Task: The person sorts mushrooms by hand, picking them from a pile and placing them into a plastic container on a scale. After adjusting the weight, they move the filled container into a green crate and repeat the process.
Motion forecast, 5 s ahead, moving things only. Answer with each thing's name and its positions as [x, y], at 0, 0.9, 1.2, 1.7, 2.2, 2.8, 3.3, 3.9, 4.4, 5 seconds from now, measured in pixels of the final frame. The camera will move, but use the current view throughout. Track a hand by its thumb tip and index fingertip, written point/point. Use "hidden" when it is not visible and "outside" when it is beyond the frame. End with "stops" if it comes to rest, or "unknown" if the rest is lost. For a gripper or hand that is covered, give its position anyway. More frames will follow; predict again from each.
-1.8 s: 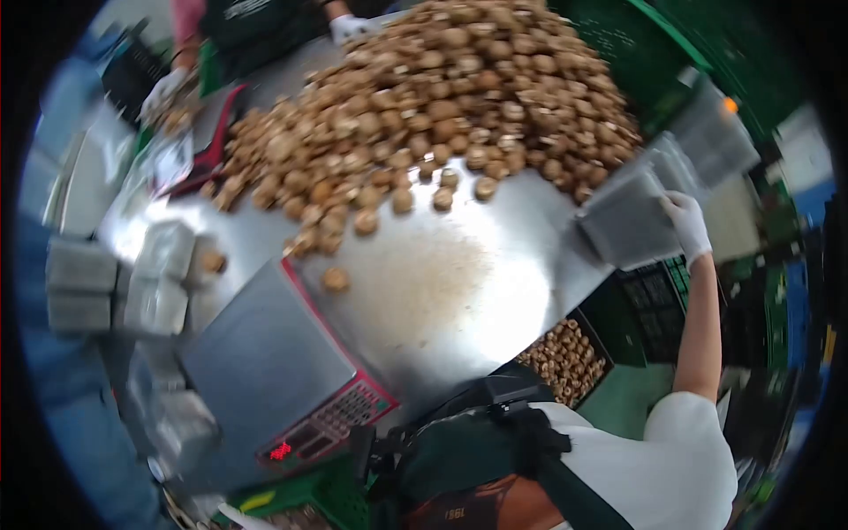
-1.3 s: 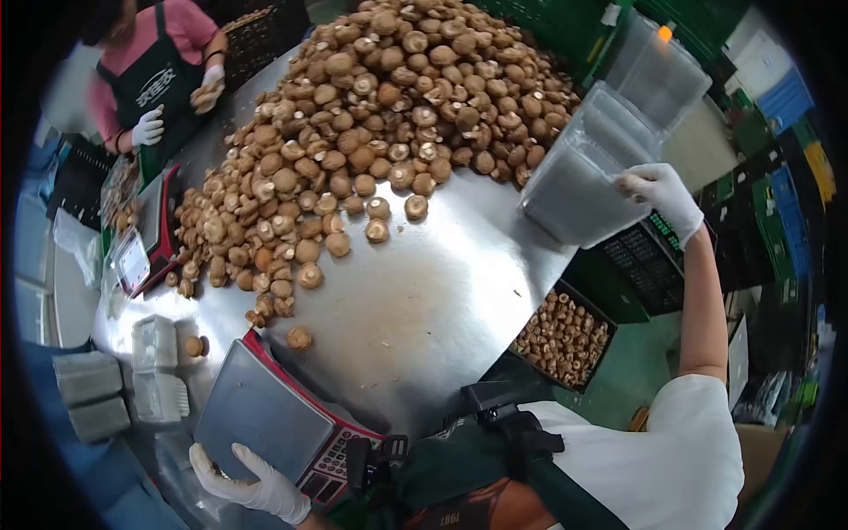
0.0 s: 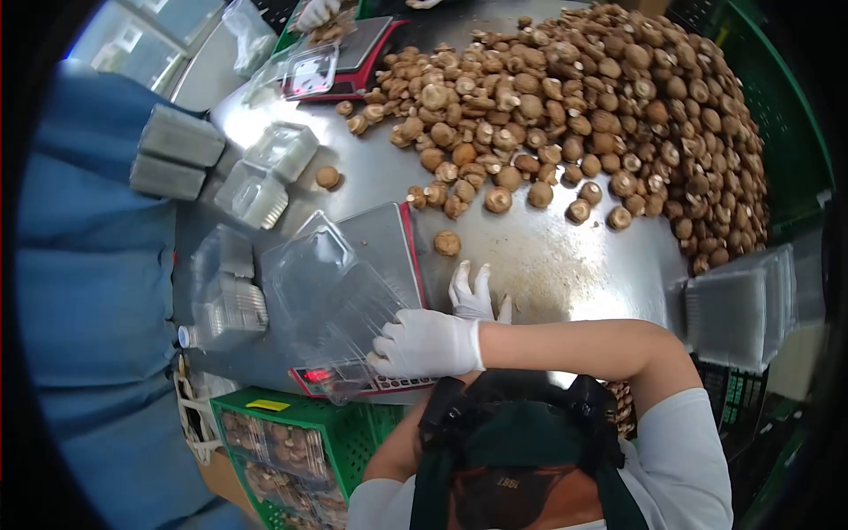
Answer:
left hand: [507, 299]/[486, 265] [526, 229]/[466, 192] [516, 195]/[451, 156] [432, 94]/[413, 96] [523, 152]/[508, 123] [581, 274]/[585, 242] [544, 313]/[518, 270] [577, 263]/[563, 207] [570, 335]/[563, 286] [562, 339]/[544, 265]
right hand: [397, 364]/[385, 352] [494, 187]/[479, 176] [478, 104]/[483, 91] [472, 100]/[469, 75] [526, 161]/[521, 116] [578, 277]/[586, 245] [573, 295]/[587, 255] [574, 240]/[572, 214] [576, 314]/[576, 288] [577, 290]/[601, 242]

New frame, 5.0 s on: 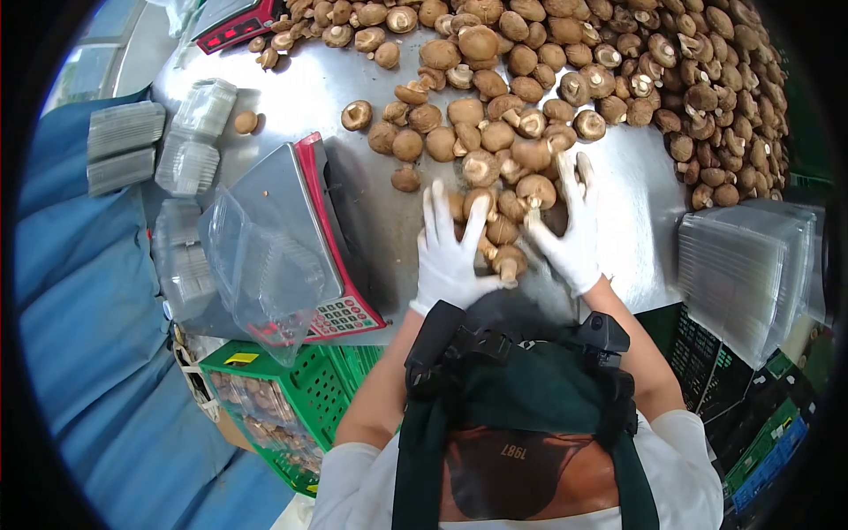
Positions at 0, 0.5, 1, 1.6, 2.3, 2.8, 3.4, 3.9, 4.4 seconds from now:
clear plastic clamshell container: [262, 272] [262, 272] [262, 272] [262, 272] [264, 254] [249, 254] stops
handful of brown mushrooms: [507, 219] [498, 215] [478, 244] [329, 215] [264, 261] [263, 269] stops
brown mushroom: hidden hidden [511, 162] hidden hidden [507, 167] [628, 340] hidden hidden
large brown mushroom: hidden hidden hidden hidden hidden hidden hidden [467, 159] [480, 182]
left hand: [510, 280]/[473, 193] [515, 253]/[483, 185] [503, 268]/[455, 217] [349, 256]/[223, 219] [278, 294]/[225, 261] [227, 290]/[180, 273] [470, 224]/[464, 176] [452, 226]/[451, 196] [391, 279]/[380, 247]
right hand: [525, 222]/[557, 159] [495, 241]/[519, 188] [472, 262]/[489, 207] [281, 270]/[272, 179] [351, 217]/[314, 191] [506, 195]/[509, 147] [625, 355]/[619, 325] [492, 225]/[482, 188] [487, 198]/[482, 164]

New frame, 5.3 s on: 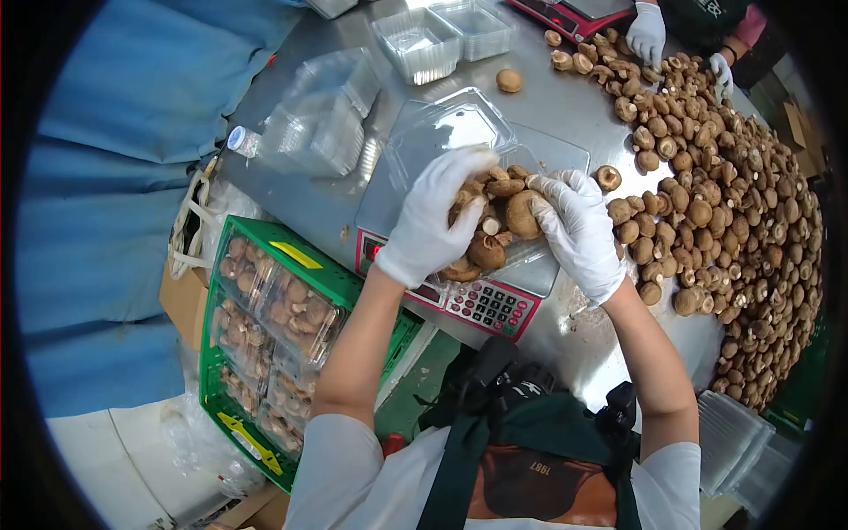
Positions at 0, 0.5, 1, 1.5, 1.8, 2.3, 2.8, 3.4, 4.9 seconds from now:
clear plastic clamshell container: [466, 183] [466, 183] [466, 183] [466, 183] [466, 183] [491, 214] [484, 206] [496, 224] [458, 213]
handful of brown mushrooms: [482, 219] [485, 213] [485, 213] [485, 213] [485, 213] [485, 213] [478, 207] [486, 225] [451, 211]
large brown mushroom: [526, 213] [530, 211] [530, 211] [530, 211] [530, 211] [530, 211] [531, 205] [541, 226] [508, 187]
small brown mushroom: hidden [636, 290] [640, 304] [581, 275] [479, 255] [479, 255] [478, 241] [479, 256] [475, 241]
left hand: [480, 207]/[499, 166] [507, 276]/[506, 228] [626, 314]/[643, 292] [586, 297]/[597, 255] [460, 251]/[463, 216] [394, 198]/[426, 172] [430, 265]/[415, 238] [391, 118]/[339, 51] [426, 184]/[432, 175]
right hand: [538, 206]/[540, 181] [544, 249]/[551, 206] [618, 440]/[618, 427] [627, 389]/[622, 367] [620, 369]/[613, 345] [601, 314]/[590, 288] [555, 224]/[558, 219] [765, 434]/[773, 425] [761, 458]/[768, 452]

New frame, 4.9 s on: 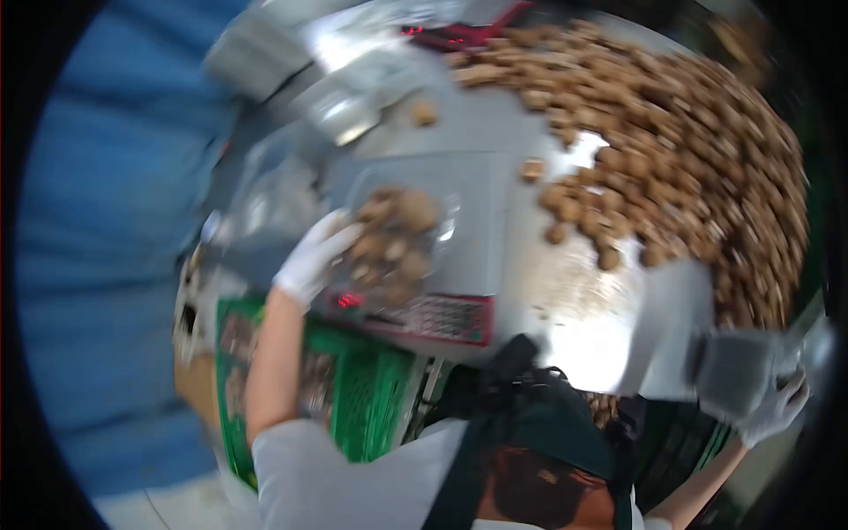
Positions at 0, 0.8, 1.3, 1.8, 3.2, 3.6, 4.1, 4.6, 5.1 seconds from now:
clear plastic clamshell container: [391, 245] [243, 439] [247, 423] stops
clear plastic clamshell container: [782, 364] [380, 221] [383, 228] stops
handful of brown mushrooms: [388, 245] [243, 439] [247, 423] stops
left hand: [352, 229]/[358, 220] [240, 456]/[243, 453] [196, 365]/[175, 364] [589, 242]/[597, 159] [626, 265]/[637, 242] [637, 271]/[644, 218] [593, 332]/[586, 264] [619, 305]/[630, 234] [627, 292]/[639, 228]
right hand: [792, 373]/[798, 363] [438, 287]/[407, 271] [551, 294]/[554, 258] [600, 200]/[605, 171] [650, 281]/[655, 254] [643, 244]/[650, 217] [644, 315]/[681, 282] [637, 276]/[654, 248] [640, 254]/[650, 226]

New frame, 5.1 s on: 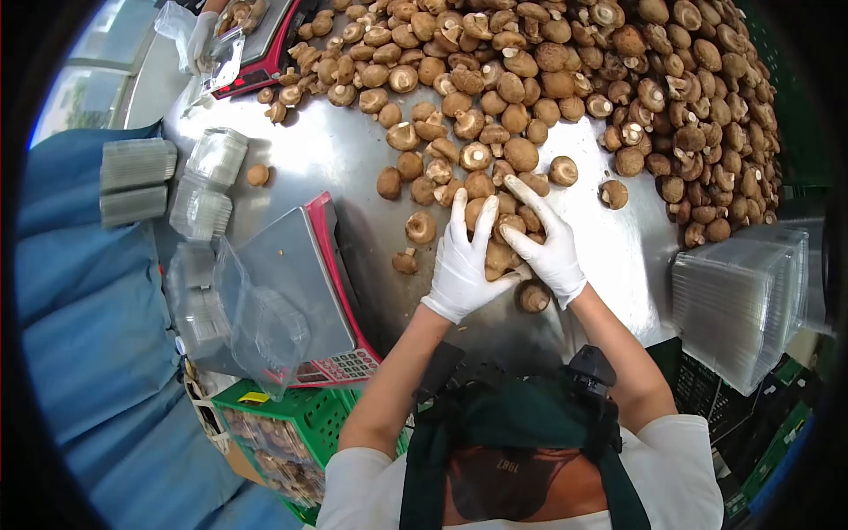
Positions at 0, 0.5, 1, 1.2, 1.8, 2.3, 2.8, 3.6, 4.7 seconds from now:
clear plastic clamshell container: [262, 321] [262, 321] [262, 321] [262, 321] [262, 321] [262, 321] [270, 333] [224, 418] hidden
handful of brown mushrooms: [501, 232] [501, 236] [240, 336] [250, 351] [263, 349] [263, 349] [263, 346] [220, 433] hidden
left hand: [518, 273]/[492, 199] [508, 274]/[486, 207] [277, 349]/[196, 333] [287, 366]/[215, 336] [178, 400]/[170, 392] [203, 348]/[189, 343] [261, 392]/[237, 378] [228, 467]/[217, 453] [205, 339]/[203, 333]
right hand: [507, 231]/[513, 184] [507, 240]/[508, 184] [220, 357]/[206, 305] [237, 356]/[216, 326] [387, 246]/[381, 218] [406, 303]/[394, 286] [299, 326]/[294, 305] [288, 407]/[269, 383] [362, 350]/[354, 345]

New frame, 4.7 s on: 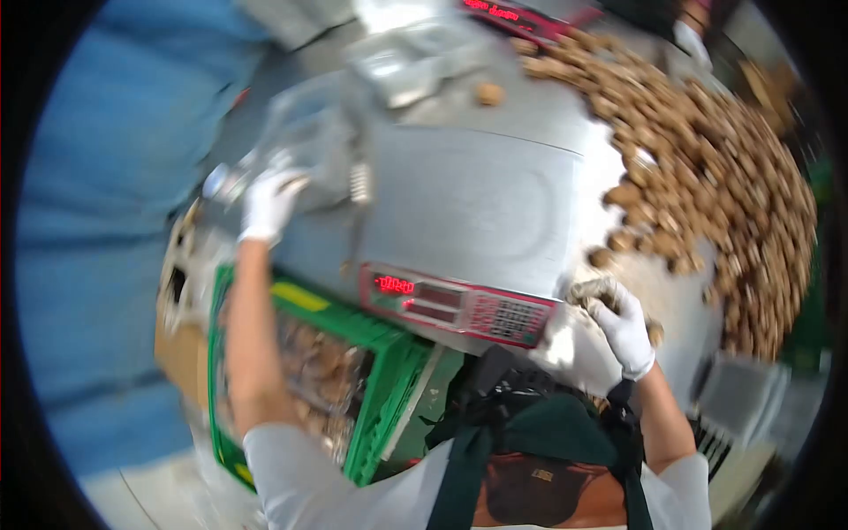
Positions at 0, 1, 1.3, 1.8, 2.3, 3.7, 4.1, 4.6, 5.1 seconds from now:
clear plastic clamshell container: [311, 143] [441, 193] [432, 191] stops
handful of brown mushrooms: hidden hidden hidden [678, 270] [671, 269] [663, 313] [658, 306] [664, 292] [628, 210]
left hand: [304, 186]/[304, 179] [495, 289]/[504, 258] [658, 246]/[671, 209] [674, 310]/[687, 261] [667, 259]/[668, 223] [648, 350]/[674, 295] [641, 337]/[666, 292] [652, 328]/[672, 271] [610, 266]/[641, 177]
right hand: [586, 306]/[579, 297] [661, 295]/[680, 272] [685, 253]/[702, 232] [680, 282]/[688, 262] [671, 291]/[696, 261] [656, 325]/[675, 294] [651, 318]/[671, 288] [665, 291]/[677, 269] [629, 208]/[646, 167]

